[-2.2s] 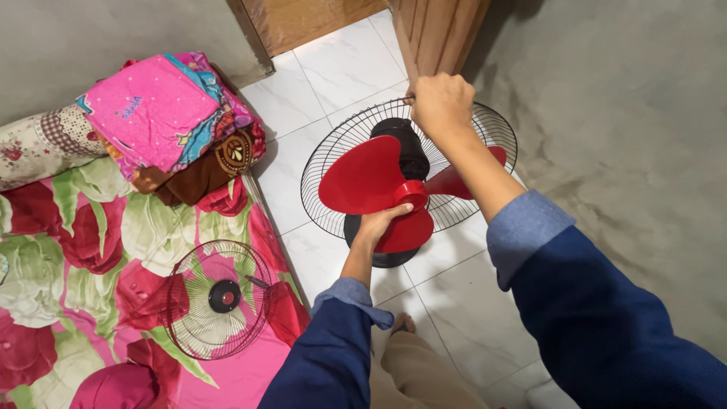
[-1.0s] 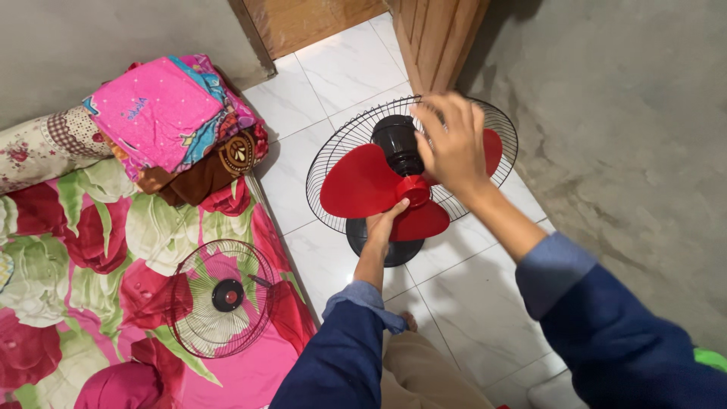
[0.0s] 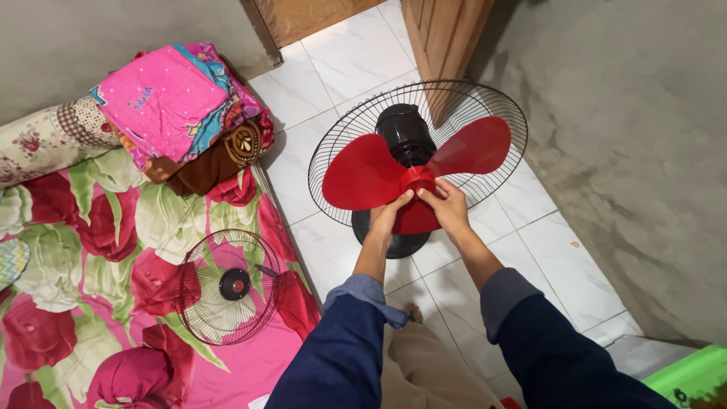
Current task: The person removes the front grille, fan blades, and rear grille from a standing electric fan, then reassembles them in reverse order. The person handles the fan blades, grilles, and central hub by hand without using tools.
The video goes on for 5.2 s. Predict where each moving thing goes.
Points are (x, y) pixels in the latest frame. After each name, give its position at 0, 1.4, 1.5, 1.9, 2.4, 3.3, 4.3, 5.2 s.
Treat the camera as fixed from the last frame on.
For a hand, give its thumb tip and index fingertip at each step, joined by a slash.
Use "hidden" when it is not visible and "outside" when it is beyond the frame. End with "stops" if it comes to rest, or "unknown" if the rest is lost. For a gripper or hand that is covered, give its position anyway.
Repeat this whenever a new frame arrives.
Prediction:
red three-blade fan propeller: (419, 182) (425, 182) (426, 180) (423, 188) (422, 191) (422, 193) (425, 204) (392, 209)
left hand: (410, 193)/(400, 185) (417, 150)/(420, 151) (416, 146)/(417, 150) (414, 168)/(421, 159) (417, 153)/(416, 154) (414, 166)/(422, 154) (411, 174)/(412, 165) (353, 241)/(360, 228)
right hand: (420, 191)/(421, 184) (427, 190)/(430, 179) (426, 192)/(427, 184) (424, 198)/(425, 191) (423, 201)/(431, 189) (421, 207)/(428, 196) (432, 208)/(441, 191) (457, 191)/(490, 144)

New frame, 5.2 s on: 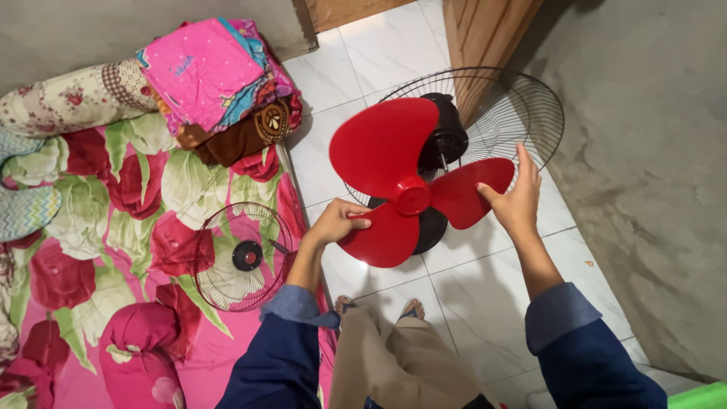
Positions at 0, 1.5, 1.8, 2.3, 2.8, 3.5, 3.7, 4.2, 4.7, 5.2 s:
red three-blade fan propeller: (411, 197) (273, 231) (268, 235) (279, 243) (272, 240) (274, 243) (276, 243) (270, 245) (254, 253) (254, 253)
left hand: (368, 223)/(377, 213) (271, 307)/(264, 300) (261, 310)/(253, 304) (272, 310)/(263, 307) (275, 300)/(268, 297) (279, 296)/(275, 296) (282, 297)/(274, 296) (275, 296)/(269, 294) (267, 279)/(276, 292) (265, 269)/(278, 276)
right hand: (478, 186)/(518, 143) (338, 194)/(335, 191) (332, 198)/(327, 198) (336, 210)/(336, 210) (320, 203)/(318, 204) (313, 207)/(314, 207) (315, 208)/(315, 207) (310, 215)/(304, 212) (311, 224)/(306, 222) (297, 234)/(293, 231)

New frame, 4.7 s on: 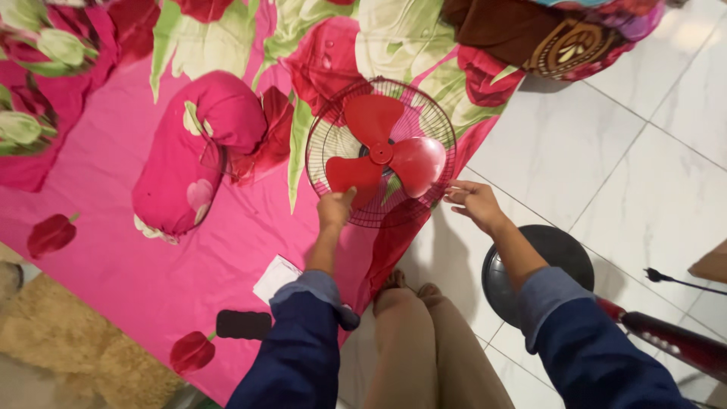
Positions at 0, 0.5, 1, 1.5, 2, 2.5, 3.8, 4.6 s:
black standing fan with rear wire grille: (670, 339) (670, 339) (670, 339) (670, 339) (670, 339) (670, 339) (657, 302) (659, 302)
left hand: (356, 188)/(350, 209) (369, 185)/(372, 205) (436, 200)/(455, 216) (560, 252)/(568, 286) (688, 362)/(692, 360) outside outside outside
right hand: (452, 195)/(447, 183) (450, 209)/(443, 194) (506, 225)/(497, 202) (652, 338)/(652, 302) outside (721, 371)/outside outside/(723, 399) outside/(691, 368)

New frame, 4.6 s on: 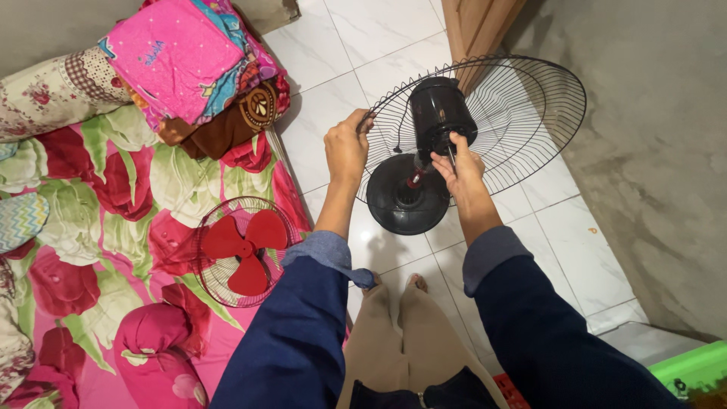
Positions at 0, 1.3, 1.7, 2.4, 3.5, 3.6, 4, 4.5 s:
right hand: (454, 133)/(447, 147) (450, 133)/(462, 145) (459, 131)/(450, 141) (444, 133)/(435, 155) (443, 134)/(443, 155) (442, 135)/(443, 155) (433, 147)/(455, 152) (432, 156)/(450, 147)

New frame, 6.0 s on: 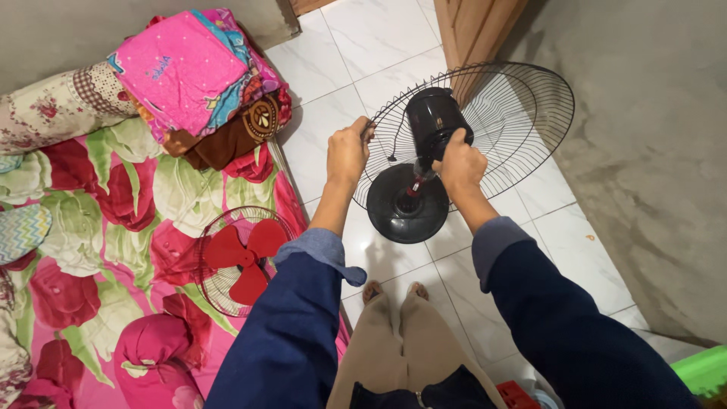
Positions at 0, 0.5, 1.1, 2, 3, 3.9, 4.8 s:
right hand: (434, 164)/(461, 141) (451, 143)/(463, 151) (441, 145)/(459, 151) (449, 143)/(464, 139) (437, 144)/(459, 145) (436, 147)/(448, 160) (455, 139)/(447, 156)

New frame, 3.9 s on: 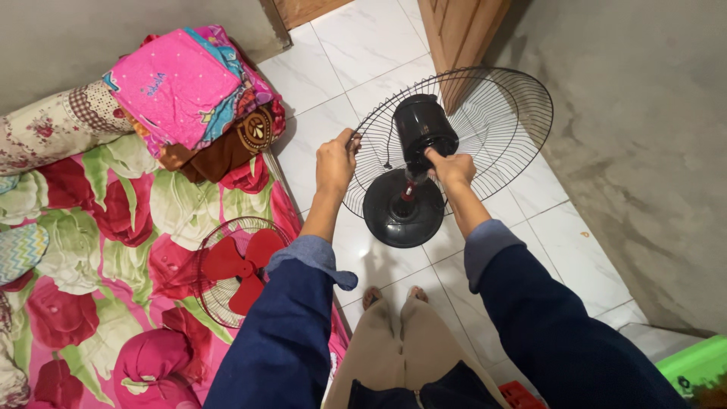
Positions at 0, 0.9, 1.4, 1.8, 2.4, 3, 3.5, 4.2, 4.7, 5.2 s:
left hand: (354, 140)/(356, 137) (356, 139)/(359, 135) (356, 139)/(358, 137) (357, 139)/(358, 136) (355, 140)/(357, 136) (358, 140)/(358, 138) (357, 141)/(358, 136) (360, 143)/(357, 138) (366, 143)/(357, 138) (395, 162)/(386, 134)
right hand: (426, 152)/(439, 164) (444, 143)/(436, 160) (422, 156)/(452, 148) (425, 171)/(433, 148) (442, 142)/(440, 158) (422, 167)/(442, 150) (422, 172)/(435, 149) (426, 154)/(453, 150) (422, 161)/(446, 142) (460, 143)/(450, 155)

